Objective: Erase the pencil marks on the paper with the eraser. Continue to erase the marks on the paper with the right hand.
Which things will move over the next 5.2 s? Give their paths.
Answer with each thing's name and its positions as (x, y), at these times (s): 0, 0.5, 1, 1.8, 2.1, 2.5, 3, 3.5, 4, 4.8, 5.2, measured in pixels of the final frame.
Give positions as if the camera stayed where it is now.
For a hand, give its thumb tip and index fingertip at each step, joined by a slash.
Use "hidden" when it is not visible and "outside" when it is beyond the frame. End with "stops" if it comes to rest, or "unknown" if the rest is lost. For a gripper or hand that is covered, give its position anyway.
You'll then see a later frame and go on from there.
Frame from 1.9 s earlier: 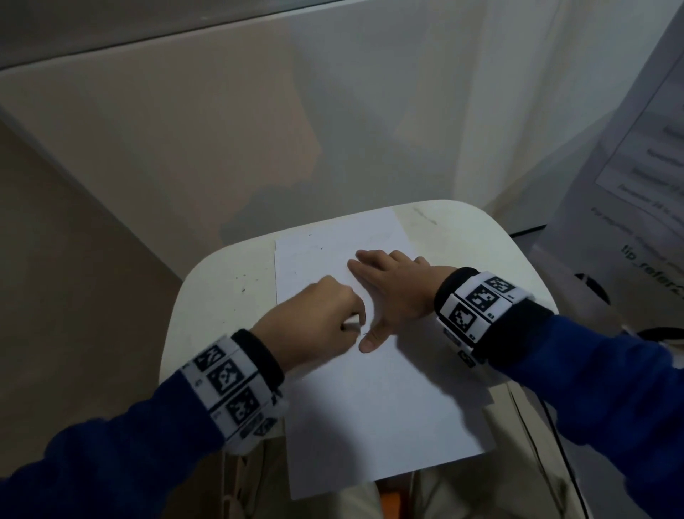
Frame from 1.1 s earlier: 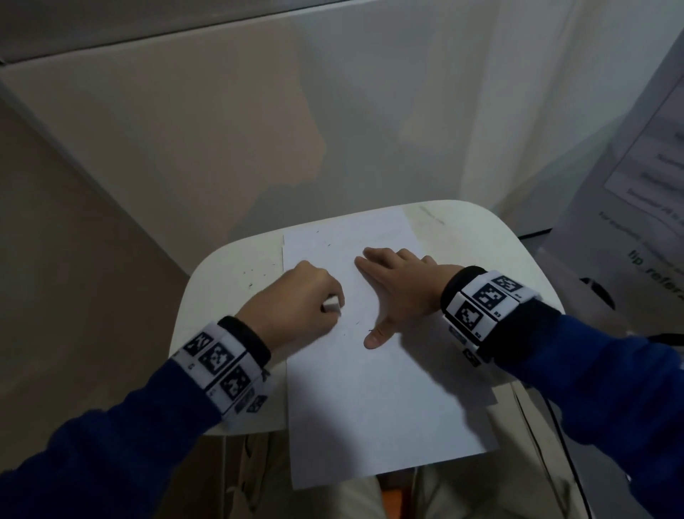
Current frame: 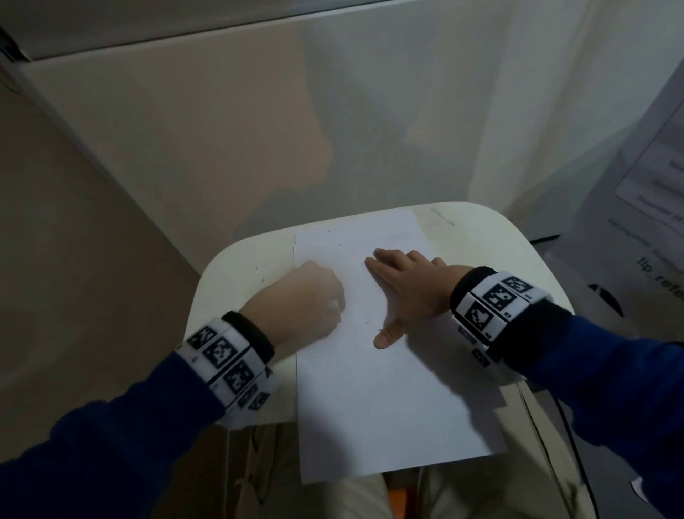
small white eraser: (336, 307) (337, 314) (373, 293) (379, 283) (377, 237) (368, 230) (359, 236) (358, 230) (356, 234) (358, 228) (358, 225)
left hand: (331, 313)/(341, 317) (336, 317)/(347, 319) (376, 296)/(364, 294) (350, 303)/(342, 264) (346, 303)/(338, 247) (346, 304)/(336, 240) (346, 305)/(339, 240) (346, 304)/(339, 244) (346, 303)/(340, 248) (348, 289)/(336, 243) (344, 294)/(335, 247)
right hand: (376, 346)/(369, 261) (377, 351)/(367, 263) (395, 338)/(392, 254) (375, 289)/(381, 292) (374, 244)/(377, 240) (370, 243)/(374, 243) (364, 245)/(368, 249) (365, 241)/(364, 247) (361, 244)/(365, 249) (363, 236)/(363, 243) (362, 234)/(365, 241)

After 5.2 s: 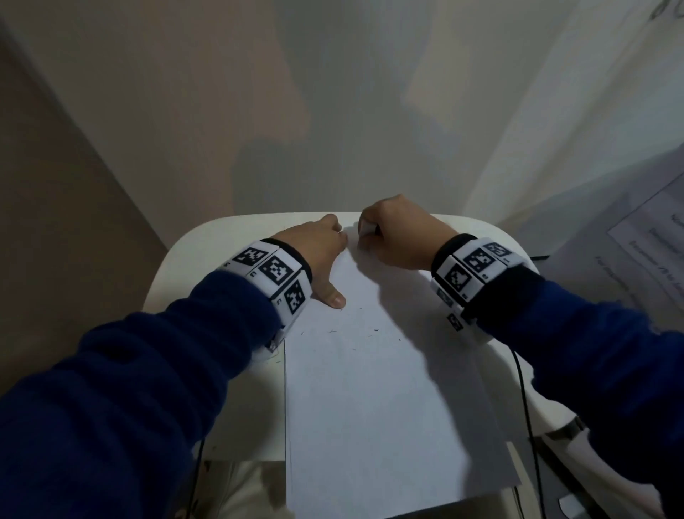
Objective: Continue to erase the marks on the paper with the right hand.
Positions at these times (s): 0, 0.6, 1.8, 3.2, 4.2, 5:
small white eraser: (368, 228) (374, 247) (374, 245) (385, 239) (392, 236) (395, 238)
left hand: (338, 304)/(333, 245) (341, 305)/(345, 238) (334, 301)/(352, 237) (333, 305)/(354, 233) (333, 305)/(359, 230) (331, 303)/(360, 230)
right hand: (370, 239)/(372, 248) (381, 259)/(381, 267) (376, 253)/(390, 260) (386, 246)/(399, 254) (392, 245)/(400, 252) (396, 247)/(404, 255)

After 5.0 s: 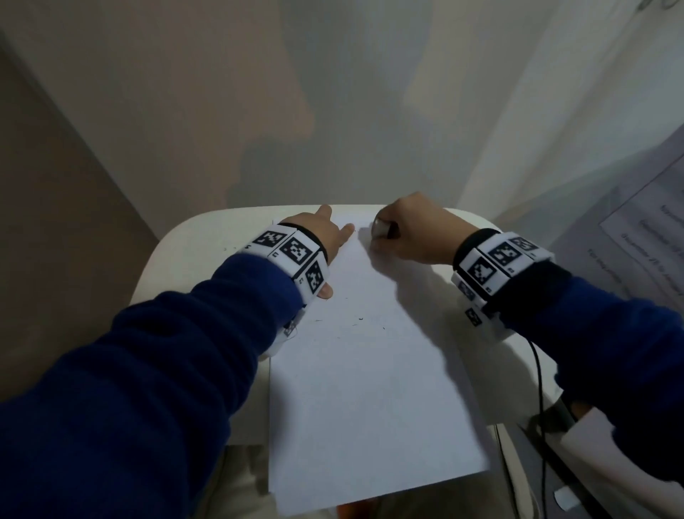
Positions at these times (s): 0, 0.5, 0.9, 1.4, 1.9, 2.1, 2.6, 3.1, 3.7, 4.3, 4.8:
small white eraser: (381, 229) (386, 221) (385, 221) (385, 223) (390, 231) (391, 220) (403, 218) (389, 225) (390, 220) (386, 213) (371, 226)
left hand: (318, 294)/(348, 222) (319, 296)/(348, 223) (320, 294)/(357, 225) (320, 295)/(358, 225) (321, 294)/(359, 224) (321, 293)/(359, 223) (321, 292)/(358, 223) (345, 263)/(347, 218) (320, 295)/(357, 228) stops
right hand: (382, 238)/(390, 245) (387, 230)/(398, 239) (388, 230)/(396, 239) (387, 229)/(397, 241) (395, 241)/(400, 248) (396, 232)/(398, 239) (405, 229)/(408, 234) (392, 232)/(403, 239) (392, 231)/(398, 238) (389, 223)/(391, 232) (372, 234)/(385, 241)

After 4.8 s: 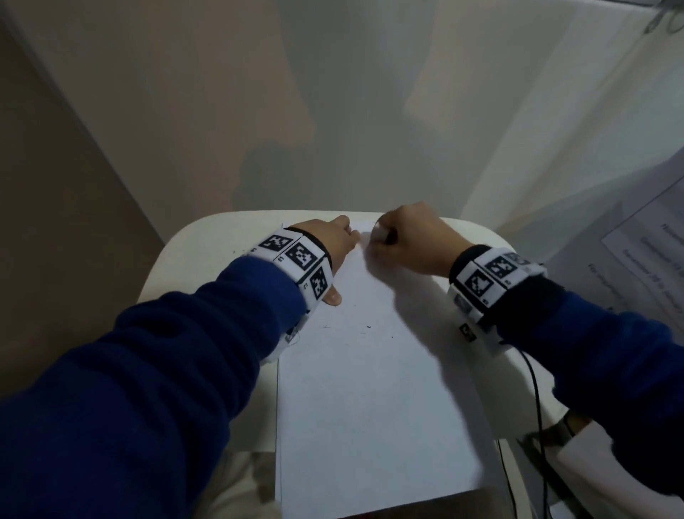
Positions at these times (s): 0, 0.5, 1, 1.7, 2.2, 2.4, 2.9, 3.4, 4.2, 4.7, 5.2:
small white eraser: (379, 234) (388, 224) (394, 230) (412, 222) (377, 242) (400, 222) (370, 237) (391, 218) (367, 258) (377, 235) (357, 261)
right hand: (381, 242)/(393, 250) (390, 235)/(397, 244) (396, 242)/(404, 249) (410, 231)/(419, 241) (380, 248)/(397, 256) (400, 230)/(410, 239) (370, 242)/(390, 253) (393, 227)/(400, 236) (367, 261)/(391, 270) (376, 238)/(397, 249) (358, 266)/(380, 276)

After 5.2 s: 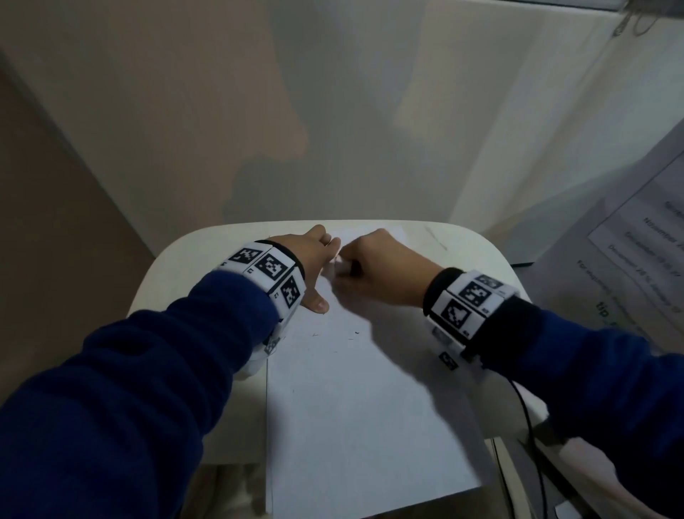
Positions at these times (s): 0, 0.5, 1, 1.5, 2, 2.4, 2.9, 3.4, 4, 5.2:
small white eraser: (343, 268) (368, 238) (356, 265) (368, 250) (367, 264) (368, 267) (390, 240) (380, 267) (397, 248) (379, 252)
left hand: (320, 309)/(331, 243) (322, 306)/(336, 237) (319, 308)/(333, 239) (318, 308)/(338, 253) (325, 308)/(341, 247) (346, 317)/(343, 249) (347, 316)/(345, 243) stops
right hand: (344, 273)/(366, 282) (367, 245)/(379, 256) (355, 268)/(377, 278) (367, 253)/(387, 264) (365, 270)/(385, 275) (366, 276)/(383, 280) (394, 248)/(403, 257) (384, 270)/(399, 280) (400, 256)/(410, 264) (381, 257)/(394, 268)

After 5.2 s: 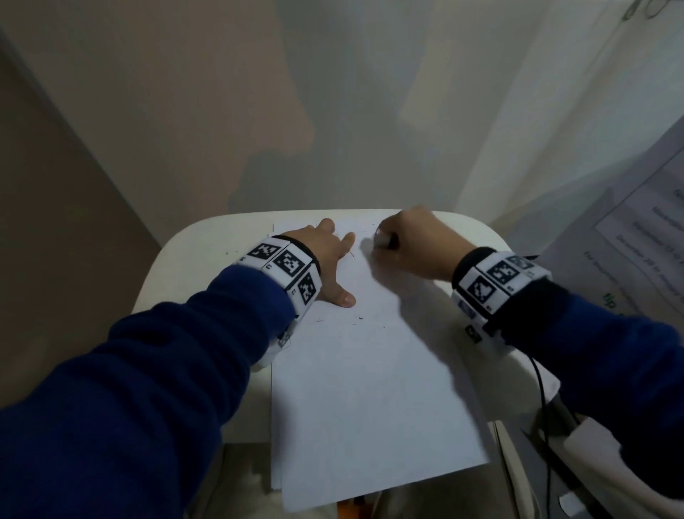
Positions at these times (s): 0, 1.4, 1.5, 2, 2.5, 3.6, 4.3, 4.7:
small white eraser: (382, 240) (365, 251) (373, 237) (360, 273) (377, 251) (380, 251) (385, 252) (376, 261)
left hand: (350, 302)/(348, 231) (340, 322)/(344, 230) (341, 319)/(342, 231) (341, 306)/(353, 238) (343, 305)/(355, 238) (342, 305)/(355, 237) (342, 305)/(359, 240) (344, 307)/(357, 260)
right hand: (384, 246)/(396, 256) (362, 256)/(384, 264) (370, 240)/(391, 252) (360, 282)/(379, 287) (369, 254)/(384, 266) (375, 257)/(391, 266) (381, 255)/(399, 268) (371, 266)/(387, 282)

